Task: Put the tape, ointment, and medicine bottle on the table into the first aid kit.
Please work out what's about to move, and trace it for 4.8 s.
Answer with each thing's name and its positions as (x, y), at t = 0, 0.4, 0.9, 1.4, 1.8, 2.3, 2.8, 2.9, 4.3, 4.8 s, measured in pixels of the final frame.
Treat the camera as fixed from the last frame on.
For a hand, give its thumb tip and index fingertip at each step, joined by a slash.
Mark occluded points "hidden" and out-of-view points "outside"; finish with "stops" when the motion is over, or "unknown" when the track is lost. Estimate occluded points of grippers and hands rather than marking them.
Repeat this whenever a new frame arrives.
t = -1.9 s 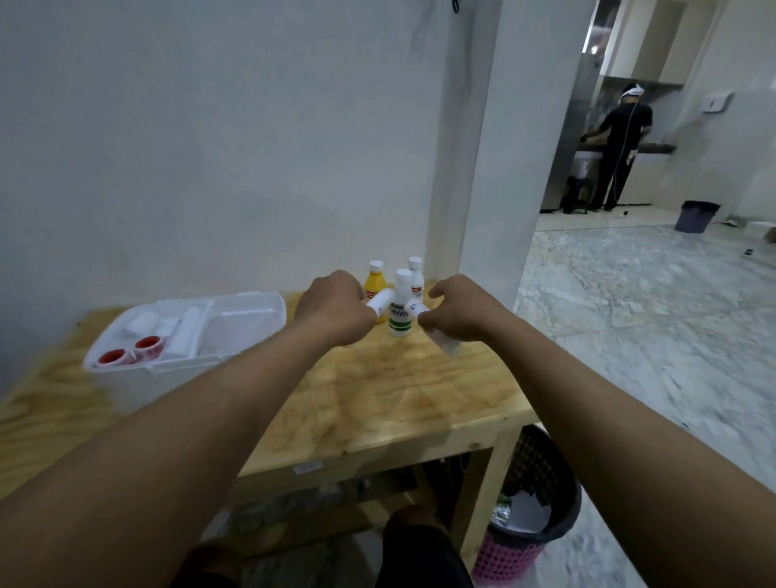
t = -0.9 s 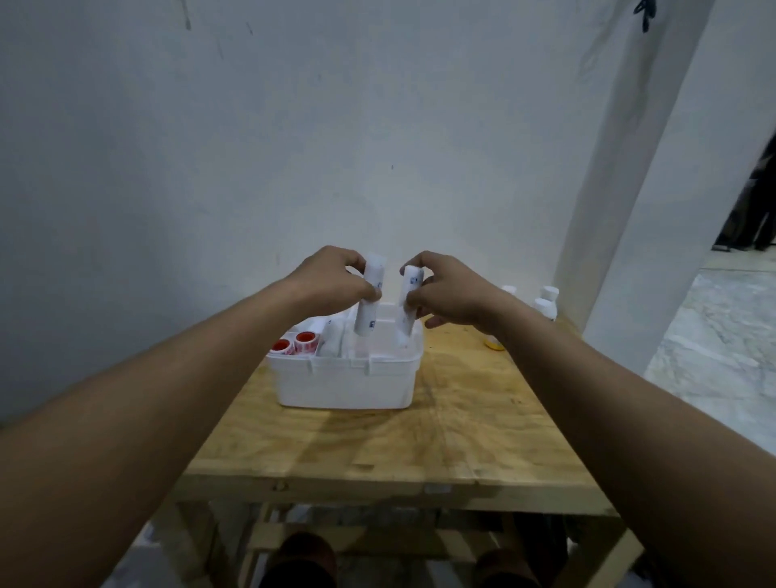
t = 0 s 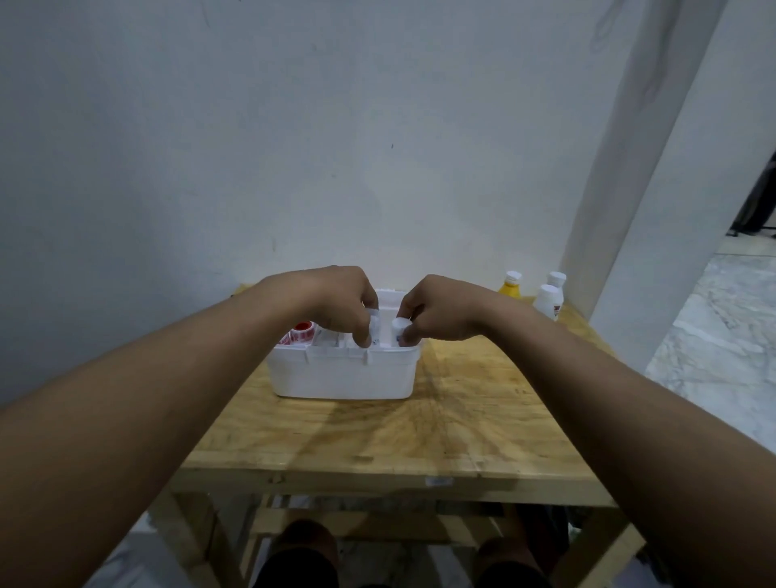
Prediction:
white wrapped roll: (372, 331) (370, 334) (358, 340) (367, 340) stops
yellow medicine bottle: (509, 295) (509, 295) (509, 295) (509, 295) (509, 295) (509, 295) (509, 295) (509, 295) (545, 291) (501, 223)
white bottle with green label: (546, 306) (546, 306) (546, 306) (546, 306) (546, 306) (546, 306) (546, 306) (546, 306) (567, 322) (549, 258)
left hand: (372, 341)/(376, 317) (367, 338)/(377, 322) (360, 334)/(380, 327) (373, 322)/(382, 327) (372, 319)/(378, 321) (375, 313)/(380, 317) (396, 271)/(415, 277) (418, 261)/(437, 264) (546, 280)/(535, 276) (508, 196)/(482, 193)
right hand: (398, 337)/(397, 330) (395, 334)/(399, 336) (394, 332)/(396, 338) (396, 333)/(394, 331) (391, 333)/(394, 336) (394, 327)/(395, 332) (444, 276)/(428, 285) (477, 268)/(452, 273) (548, 304)/(556, 305) (526, 232)/(535, 233)

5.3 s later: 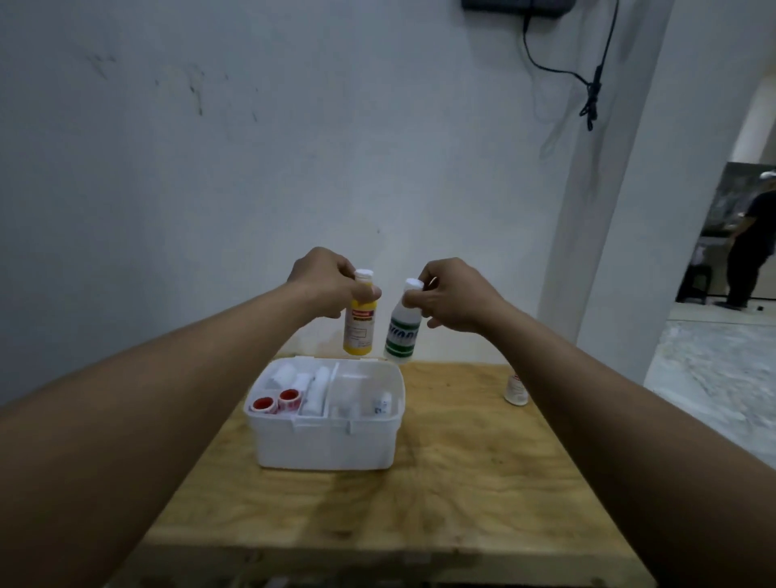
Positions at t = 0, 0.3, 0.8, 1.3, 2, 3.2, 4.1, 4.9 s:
yellow medicine bottle: (360, 316) (352, 340) (349, 360) (353, 371) (351, 380) stops
white bottle with green label: (404, 323) (383, 340) (379, 363) (379, 375) (376, 383) stops
left hand: (380, 291)/(360, 284) (376, 319)/(358, 313) (373, 342)/(355, 334) (373, 359)/(356, 349) (367, 369)/(352, 351) (357, 362)/(355, 345) (333, 376)/(348, 377) (339, 388)/(347, 394)
right hand: (403, 296)/(415, 295) (387, 320)/(398, 319) (379, 345)/(390, 342) (376, 358)/(391, 355) (378, 370)/(397, 364) (379, 363)/(389, 350) (387, 352)/(341, 352) (386, 349)/(342, 348)

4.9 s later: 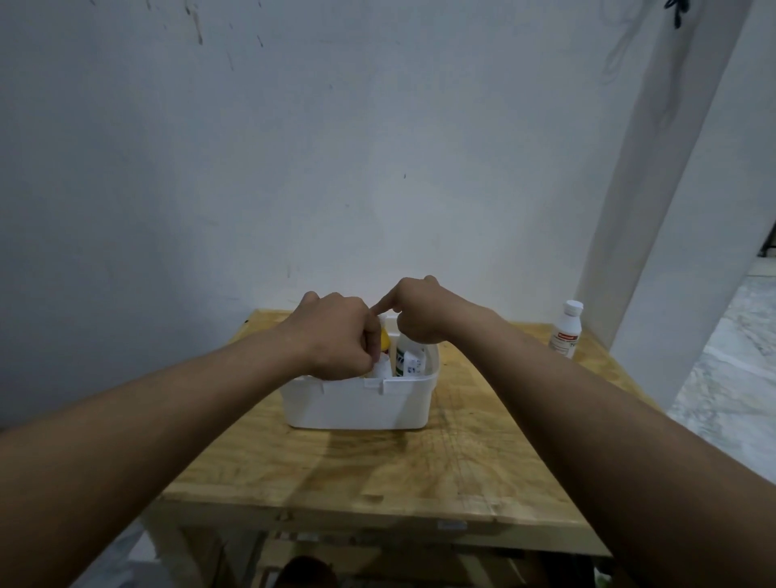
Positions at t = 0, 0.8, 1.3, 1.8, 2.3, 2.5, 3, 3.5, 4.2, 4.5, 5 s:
white bottle with red label: (566, 332) (566, 332) (566, 332) (566, 332) (569, 343) (564, 342) (495, 290) (407, 297) (397, 357) (398, 358) (400, 352)
left hand: (366, 350)/(374, 356) (360, 347)/(381, 343) (389, 314)/(412, 311) (348, 386)/(342, 368) (349, 419)/(338, 377) (347, 426)/(336, 381) (344, 436)/(339, 383) (357, 426)/(344, 373) (357, 428)/(345, 373) (356, 418)/(345, 376) (336, 319)/(350, 296)
right hand: (416, 307)/(367, 306) (412, 307)/(369, 307) (446, 291)/(416, 275) (534, 306)/(525, 280) (566, 314)/(565, 303) (564, 311)/(562, 304) (502, 242)/(502, 246) (407, 249)/(409, 252) (389, 342)/(390, 328) (391, 341)/(396, 328) (424, 285)/(427, 290)

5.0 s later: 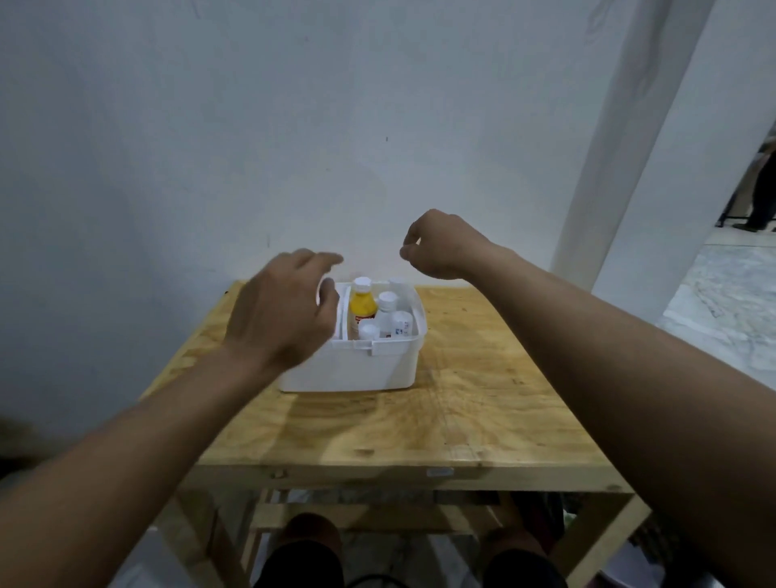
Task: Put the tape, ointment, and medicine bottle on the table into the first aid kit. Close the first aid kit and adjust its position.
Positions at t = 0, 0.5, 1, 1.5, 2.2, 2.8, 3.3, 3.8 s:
white first aid kit with clear lid: (348, 341) (344, 341) (343, 340) (344, 338) (343, 336) (344, 340) (345, 339) (379, 316)
left hand: (324, 282)/(336, 259) (290, 279)/(293, 293) (288, 279)/(293, 289) (267, 232)/(291, 250) (298, 269)/(294, 266) (338, 366)/(308, 280) (331, 364)/(290, 284) (359, 338)/(325, 263)
right hand: (409, 248)/(412, 254) (411, 276)/(409, 285) (416, 274)/(411, 274) (427, 214)/(411, 241) (390, 279)/(390, 270) (363, 364)/(394, 284) (371, 364)/(410, 285) (415, 348)/(438, 283)

